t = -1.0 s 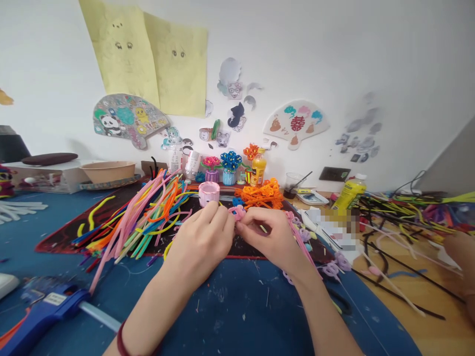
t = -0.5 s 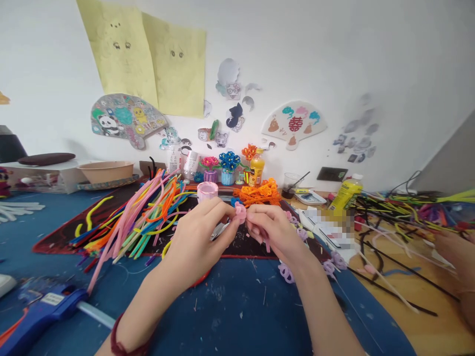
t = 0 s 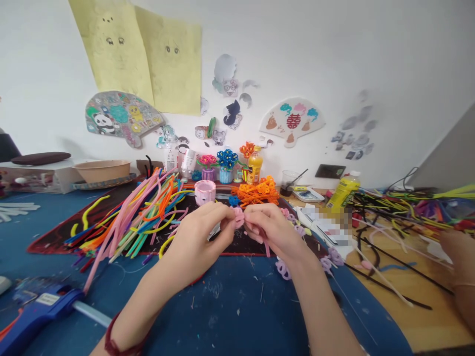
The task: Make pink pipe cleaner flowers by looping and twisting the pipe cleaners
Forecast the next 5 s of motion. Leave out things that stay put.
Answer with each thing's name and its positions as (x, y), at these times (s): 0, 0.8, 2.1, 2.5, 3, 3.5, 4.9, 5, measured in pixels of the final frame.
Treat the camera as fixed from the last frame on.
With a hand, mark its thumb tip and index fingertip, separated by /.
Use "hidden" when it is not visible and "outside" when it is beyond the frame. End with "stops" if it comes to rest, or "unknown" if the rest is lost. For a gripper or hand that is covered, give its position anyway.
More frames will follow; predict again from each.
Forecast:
left hand: (233, 222)/(232, 231) (239, 223)/(224, 242) (223, 223)/(222, 239) (226, 220)/(224, 235) (234, 222)/(231, 231) (237, 220)/(230, 238) (220, 225)/(210, 241) (221, 222)/(216, 242)
right hand: (243, 218)/(254, 232) (248, 223)/(262, 235) (241, 228)/(248, 235) (240, 225)/(251, 236) (242, 217)/(252, 232) (241, 221)/(248, 232) stops

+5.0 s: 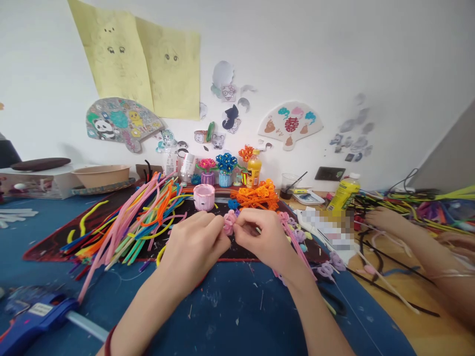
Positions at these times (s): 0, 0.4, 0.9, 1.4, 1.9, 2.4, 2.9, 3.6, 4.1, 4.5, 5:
pink pipe cleaner flower: (230, 222) (229, 222) (234, 201) (233, 212) (238, 219) (229, 221) (227, 224) (230, 224) (227, 218) (230, 217) (235, 219)
left hand: (219, 227)/(214, 248) (215, 223)/(214, 242) (215, 213)/(212, 226) (238, 226)/(228, 225) (241, 234)/(231, 202) (225, 216)/(226, 213) (222, 219)/(224, 220) (225, 222)/(225, 226) (220, 214)/(220, 215) (220, 208)/(222, 214) (225, 216)/(229, 219)
right hand: (238, 229)/(248, 240) (230, 231)/(249, 243) (239, 208)/(237, 218) (235, 214)/(226, 218) (233, 217)/(231, 229) (234, 215)/(225, 222) (231, 218)/(228, 222) (236, 219)/(232, 225) (229, 222)/(226, 202) (222, 231)/(221, 210) (224, 232)/(225, 216)

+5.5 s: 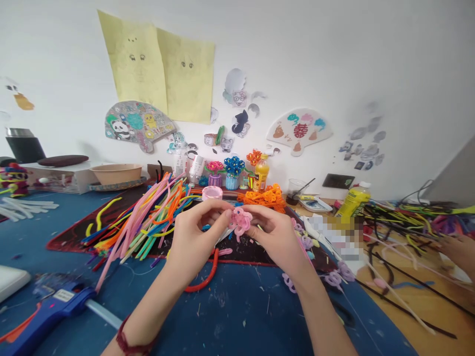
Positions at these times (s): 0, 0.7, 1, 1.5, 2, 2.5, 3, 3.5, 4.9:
left hand: (233, 214)/(235, 214) (240, 219)/(237, 223) (235, 219)/(234, 221) (235, 219)/(235, 220) (238, 222)/(239, 223) (239, 222)/(241, 226) (237, 219)/(240, 221) (234, 215)/(233, 224) (237, 219)/(234, 232)
right hand: (238, 227)/(236, 209) (242, 221)/(242, 219) (242, 218)/(244, 222) (236, 222)/(240, 225) (239, 221)/(236, 225) (238, 221)/(240, 230) (239, 222)/(240, 234) (236, 224)/(237, 231) (248, 218)/(237, 218)

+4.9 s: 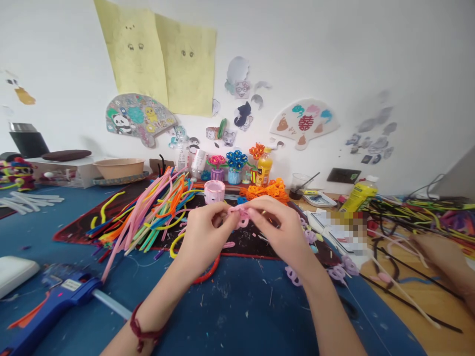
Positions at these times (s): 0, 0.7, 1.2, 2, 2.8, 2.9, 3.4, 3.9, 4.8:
pink pipe cleaner flower: (243, 215) (244, 215) (244, 219) (242, 222) (247, 221) (247, 220) (250, 224) (258, 232) (257, 233)
left hand: (240, 212)/(236, 225) (238, 209)/(239, 206) (237, 213)/(238, 212) (236, 219)/(239, 225) (238, 214)/(236, 226) (238, 215)/(237, 227) (242, 218)/(245, 221) (246, 228)/(248, 226) (240, 232)/(242, 230)
right hand: (250, 211)/(239, 212) (245, 213)/(238, 222) (250, 214)/(240, 227) (250, 222)/(249, 240) (250, 217)/(246, 230) (249, 218)/(245, 229) (243, 225)/(241, 230) (247, 236)/(249, 240) (249, 246)/(251, 246)

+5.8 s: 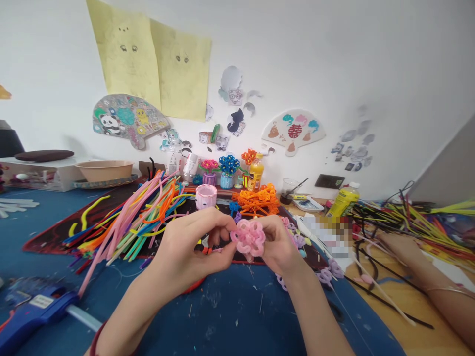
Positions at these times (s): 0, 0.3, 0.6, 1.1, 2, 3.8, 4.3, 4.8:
pink pipe cleaner flower: (249, 238) (248, 238) (247, 238) (247, 238) (247, 244) (236, 222) (246, 220) (248, 219)
left hand: (226, 237)/(235, 240) (224, 235)/(234, 240) (225, 235)/(233, 239) (237, 228)/(234, 236) (237, 233)/(234, 240) unknown
right hand: (248, 256)/(246, 257) (248, 257)/(247, 256) (246, 254)/(245, 255) (237, 246)/(242, 246) (241, 258)/(241, 259) (233, 232)/(236, 218) (234, 231)/(243, 215) (238, 230)/(242, 216)

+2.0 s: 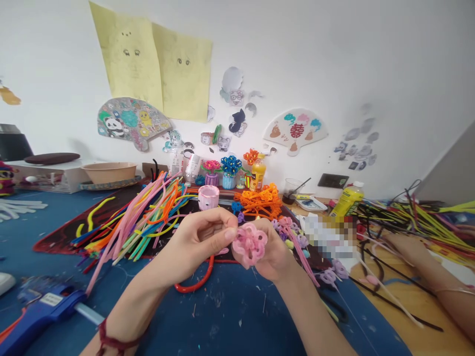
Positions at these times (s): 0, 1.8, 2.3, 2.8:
pink pipe cleaner flower: (249, 244) (238, 222) (248, 220) (251, 219)
right hand: (243, 258)/(244, 259) (235, 232)/(239, 218) (237, 231)/(245, 215) (240, 230)/(245, 216)

